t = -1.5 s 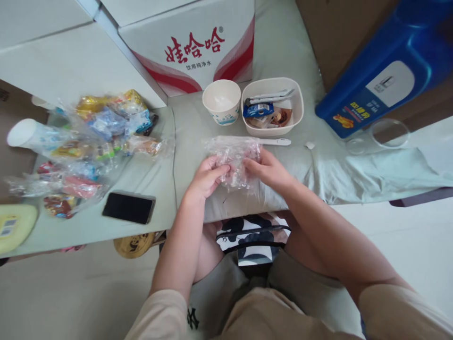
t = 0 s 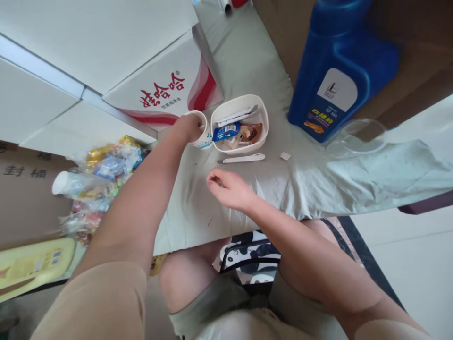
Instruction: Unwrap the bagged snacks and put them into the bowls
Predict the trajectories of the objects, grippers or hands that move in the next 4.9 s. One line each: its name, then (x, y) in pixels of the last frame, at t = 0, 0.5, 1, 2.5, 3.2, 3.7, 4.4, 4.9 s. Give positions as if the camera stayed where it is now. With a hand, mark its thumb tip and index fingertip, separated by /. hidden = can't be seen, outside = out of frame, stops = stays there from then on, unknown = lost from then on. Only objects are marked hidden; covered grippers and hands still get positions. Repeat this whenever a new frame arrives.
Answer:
clear plastic bag: (137, 188) (137, 188) (165, 190) (184, 188) (198, 190) (202, 195) (179, 207) (180, 192)
yellow snack packet: (132, 188) (132, 188) (162, 202) (177, 184) (200, 188) (202, 194) (203, 187) (233, 185)
white utility knife: (243, 159) (243, 159) (243, 159) (193, 190) (212, 176) stops
left hand: (203, 135)/(201, 129) (144, 158)/(142, 153) (172, 198)/(172, 197) (188, 181)/(178, 183) (192, 180)/(191, 182) (202, 197)/(200, 193) (162, 188)/(171, 200) (132, 186)/(145, 196)
right hand: (209, 184)/(208, 188) (207, 198)/(209, 201) (204, 208)/(206, 201) (211, 193)/(209, 192) (224, 193)/(216, 189) (227, 189)/(225, 188) (209, 194)/(208, 177) (236, 160)/(211, 164)

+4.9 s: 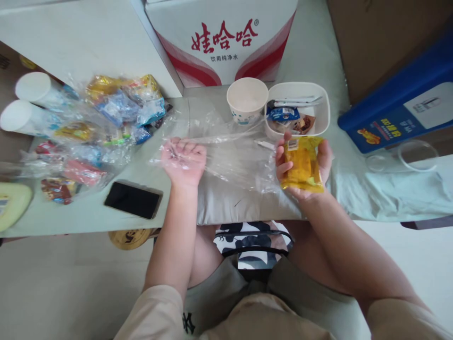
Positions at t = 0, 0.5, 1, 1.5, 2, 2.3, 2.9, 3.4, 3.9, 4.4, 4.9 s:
clear plastic bag: (223, 159) (224, 170) (225, 174) (221, 178) (221, 192) (228, 192) (252, 167) (245, 151) (249, 158) (249, 158) (252, 161)
yellow snack packet: (303, 163) (330, 127) (315, 122) (316, 114) stops
left hand: (170, 135)/(176, 153) (179, 130)/(183, 152) (193, 133)/(197, 153) (194, 136)/(196, 157) (211, 140)/(210, 165) (206, 141)/(209, 159) (231, 156)/(228, 154) (200, 137)/(190, 133) (214, 146)/(209, 140) (210, 143)/(208, 148) (210, 144)/(207, 149)
right hand: (319, 138)/(273, 138) (363, 113)/(355, 91) (310, 128)/(320, 113) (313, 126)/(319, 108) (250, 173)/(247, 157) (252, 174)/(248, 165) (301, 134)/(299, 135) (302, 139)/(307, 132) (290, 151)/(289, 142) (300, 147)/(297, 147) (303, 147)/(301, 148)

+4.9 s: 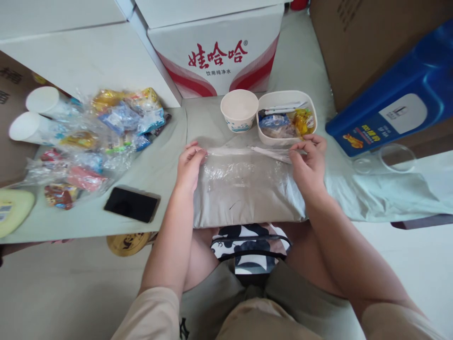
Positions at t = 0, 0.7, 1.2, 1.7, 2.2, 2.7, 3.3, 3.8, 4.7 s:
clear plastic bag: (244, 165) (241, 169) (248, 212) (243, 182) (240, 176) (243, 170) (246, 173) (242, 173) (240, 176)
left hand: (205, 150)/(203, 155) (205, 148)/(203, 155) (232, 169)/(226, 171) (229, 158)/(246, 160) (233, 164)/(228, 162) (234, 164)/(231, 160) (230, 154)/(228, 167) (231, 156)/(226, 168) (234, 169)/(225, 168)
right hand: (291, 152)/(290, 153) (273, 165)/(275, 165) (255, 180)/(248, 174) (247, 174)/(245, 169) (261, 162)/(258, 159) (264, 159)/(262, 161) (260, 170)/(264, 180) (264, 176)/(263, 185) (262, 164)/(256, 172)

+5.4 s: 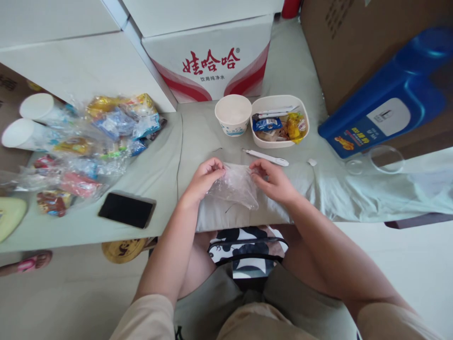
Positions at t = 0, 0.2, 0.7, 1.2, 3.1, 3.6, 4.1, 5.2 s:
clear plastic bag: (236, 184) (239, 183) (241, 173) (246, 179) hidden hidden hidden hidden
blue snack packet: (115, 124) (115, 124) (115, 124) (115, 124) (115, 124) (116, 118) (87, 125) (221, 152)
clear plastic bag: (114, 122) (114, 122) (114, 122) (114, 122) (114, 122) (115, 117) (87, 125) (219, 151)
left hand: (227, 172)/(220, 170) (233, 177)/(227, 165) (235, 171)/(232, 169) (219, 158)/(221, 170) unknown
right hand: (252, 177)/(249, 172) (252, 175)/(252, 163) (252, 174)/(254, 158) (270, 160)/(266, 173) (230, 181)/(230, 182) (230, 184)/(229, 185) (233, 185)/(230, 185) (243, 160)/(237, 162)

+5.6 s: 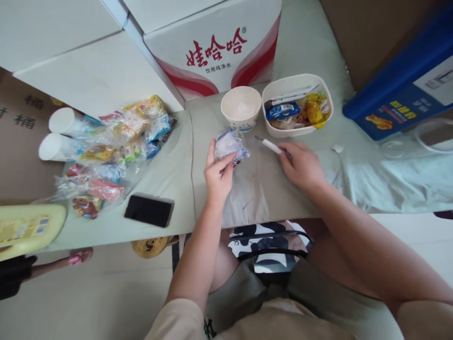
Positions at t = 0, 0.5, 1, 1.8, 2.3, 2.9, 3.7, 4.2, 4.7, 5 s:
white utility knife: (273, 147) (254, 161) (274, 154) stops
blue snack packet: (231, 146) (217, 140) (236, 157) (235, 161) (242, 171) (242, 172) (242, 171) stops
clear plastic bag: (230, 146) (217, 140) (234, 162) (241, 169) (245, 182) (243, 184) (241, 186) (237, 182) (239, 186) (239, 187)
left hand: (231, 159)/(235, 155) (221, 153)/(219, 149) (226, 152)/(221, 158) (215, 155)/(209, 153) (216, 146)/(214, 157) (229, 162)/(214, 153) (231, 178)/(229, 155) (231, 177)/(229, 155) (234, 170)/(231, 159) (234, 169)/(232, 161)
right hand: (281, 154)/(274, 149) (264, 164)/(255, 168) (257, 177)/(249, 159) (263, 172)/(261, 169) (256, 186)/(250, 184) (253, 193)/(247, 194) (253, 191)/(244, 189) stops

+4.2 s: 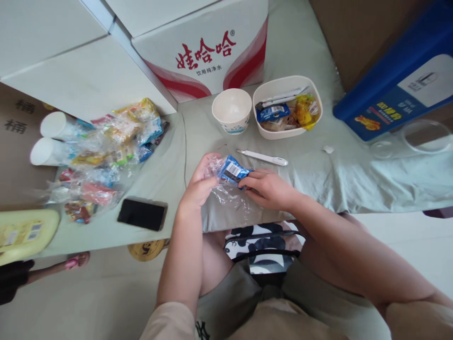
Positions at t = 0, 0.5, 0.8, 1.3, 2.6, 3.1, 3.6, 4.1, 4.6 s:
clear plastic bag: (226, 186) (229, 190) (229, 191) (231, 193) (232, 194) stops
left hand: (222, 181)/(220, 159) (225, 173)/(223, 162) (225, 173)/(223, 164) (227, 172)/(225, 165) (227, 171)/(225, 166) (227, 172)/(225, 166) stops

